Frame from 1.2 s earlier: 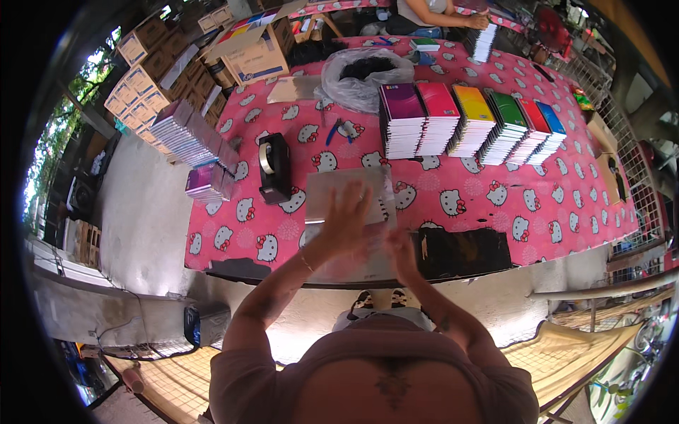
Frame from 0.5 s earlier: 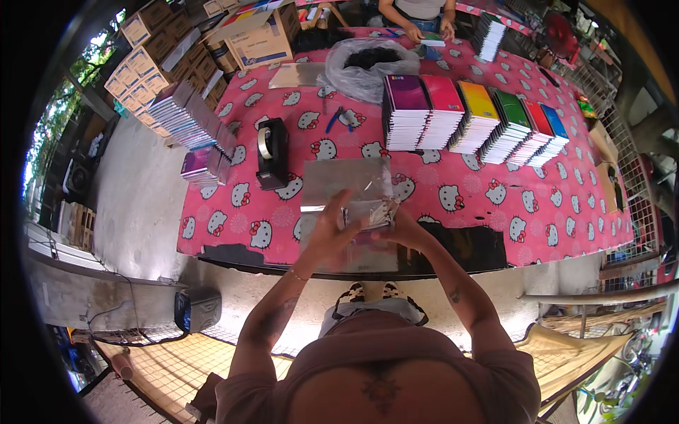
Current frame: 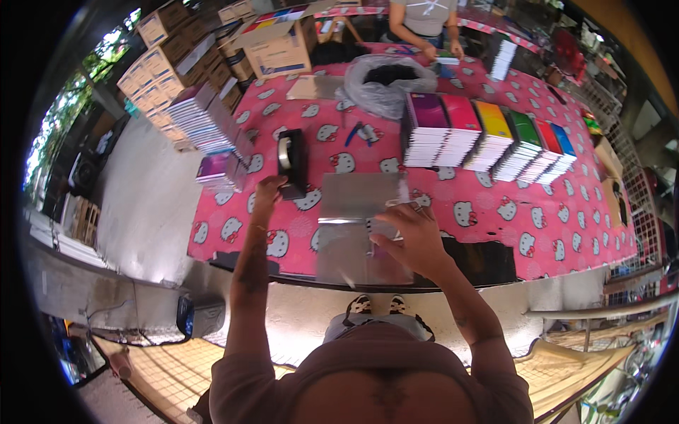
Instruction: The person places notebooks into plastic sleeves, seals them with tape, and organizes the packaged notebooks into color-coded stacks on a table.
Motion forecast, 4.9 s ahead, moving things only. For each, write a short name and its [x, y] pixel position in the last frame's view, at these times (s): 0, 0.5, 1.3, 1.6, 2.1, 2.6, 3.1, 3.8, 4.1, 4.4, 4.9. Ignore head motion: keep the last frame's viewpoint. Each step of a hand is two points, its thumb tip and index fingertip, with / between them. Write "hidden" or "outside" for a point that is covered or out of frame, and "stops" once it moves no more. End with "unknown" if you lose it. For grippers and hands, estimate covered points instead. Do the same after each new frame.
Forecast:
left hand: [283, 178]/[283, 179] [329, 213]/[334, 203] [376, 223]/[379, 218] [392, 217]/[398, 207] [378, 228]/[379, 205] [378, 235]/[378, 221] [380, 220]/[376, 206] [276, 183]/[274, 179] [283, 179]/[283, 178] [269, 201]/[270, 203] [383, 217]/[377, 209]
right hand: [380, 234]/[385, 213] [371, 240]/[376, 222] [398, 252]/[398, 230] [391, 256]/[386, 235] [389, 222]/[384, 197] [390, 237]/[387, 215] [395, 224]/[398, 207] [392, 225]/[387, 213] [395, 222]/[391, 210] [387, 225]/[383, 210] [396, 225]/[398, 205]

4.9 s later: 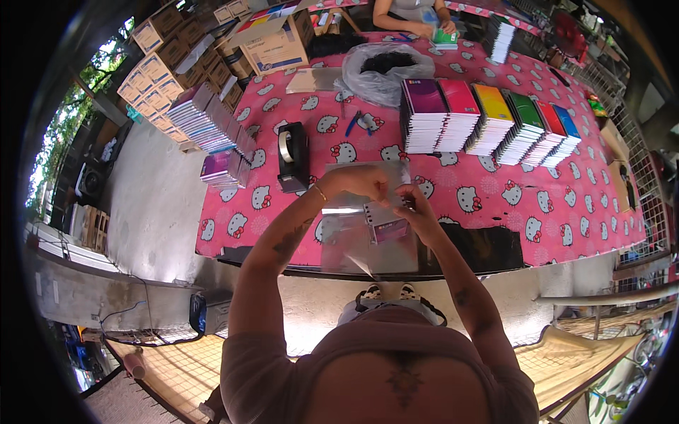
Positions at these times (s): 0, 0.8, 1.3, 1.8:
purple notebook pack in clear plastic sleeve: [386, 219] [290, 177] [205, 162] [209, 163]
left hand: [383, 205]/[376, 198] [294, 197]/[273, 181] [197, 163]/[205, 170] [200, 159]/[187, 181]
right hand: [396, 212]/[397, 192] [409, 233]/[409, 220] [424, 234]/[432, 218] [410, 240]/[421, 217]

